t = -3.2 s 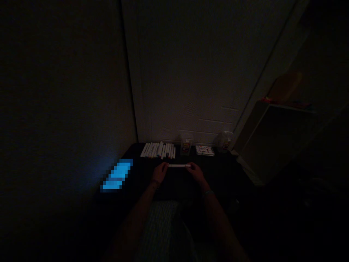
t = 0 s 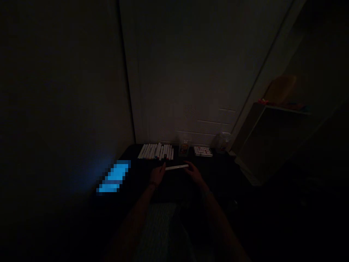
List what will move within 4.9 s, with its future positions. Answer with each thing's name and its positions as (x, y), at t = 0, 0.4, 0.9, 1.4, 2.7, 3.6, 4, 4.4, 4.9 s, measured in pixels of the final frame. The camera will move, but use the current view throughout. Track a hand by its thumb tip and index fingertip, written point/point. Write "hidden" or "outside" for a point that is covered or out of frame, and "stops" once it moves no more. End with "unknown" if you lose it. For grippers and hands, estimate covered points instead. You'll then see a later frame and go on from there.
left hand: (166, 165)/(166, 174) (167, 165)/(169, 166) stops

